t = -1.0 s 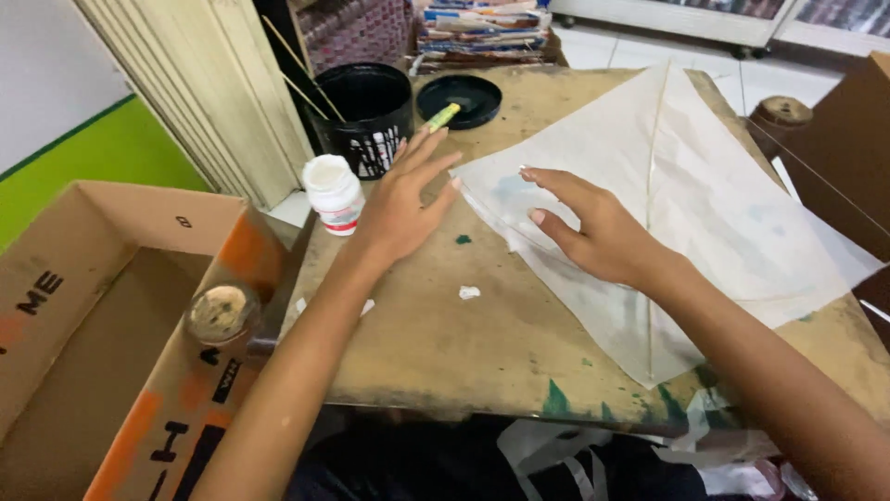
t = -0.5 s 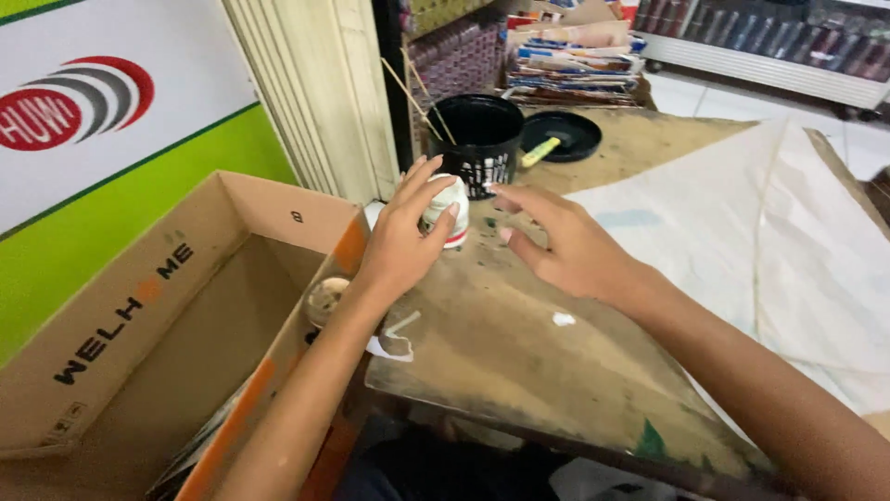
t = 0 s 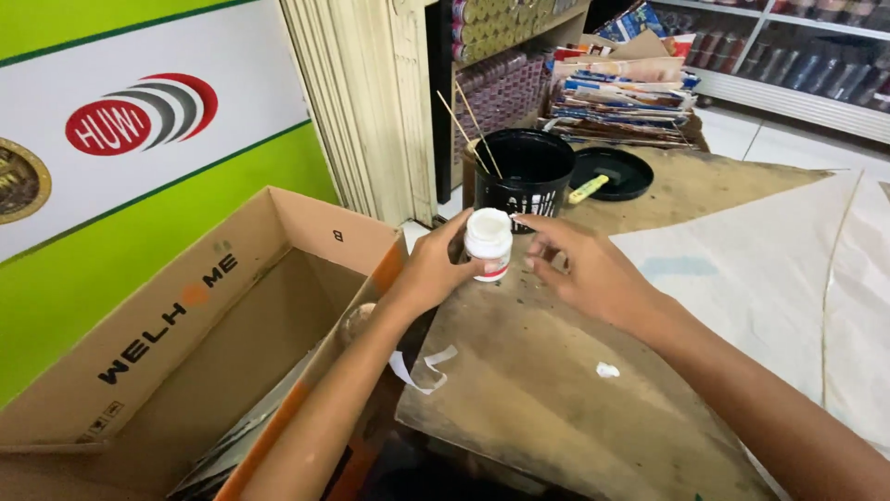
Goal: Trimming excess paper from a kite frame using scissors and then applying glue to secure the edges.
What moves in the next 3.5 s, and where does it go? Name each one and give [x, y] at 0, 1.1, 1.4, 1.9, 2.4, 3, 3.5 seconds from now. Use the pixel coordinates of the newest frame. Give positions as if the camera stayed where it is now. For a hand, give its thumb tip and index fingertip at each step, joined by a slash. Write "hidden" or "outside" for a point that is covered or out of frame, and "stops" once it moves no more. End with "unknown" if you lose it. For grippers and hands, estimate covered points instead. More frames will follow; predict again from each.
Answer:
white glue jar with red label: [488, 245] [599, 283] [605, 288] [608, 289] [600, 282] stops
left hand: [494, 267]/[470, 209] [584, 310]/[608, 260] [592, 315]/[616, 266] [591, 316]/[617, 264] [593, 310]/[601, 254] [590, 306]/[596, 245] [579, 308]/[593, 251]
right hand: [532, 264]/[521, 219] [624, 367]/[614, 305] [627, 367]/[612, 314] [636, 361]/[616, 311] [653, 348]/[639, 285] [665, 342]/[650, 283] [648, 351]/[630, 289]

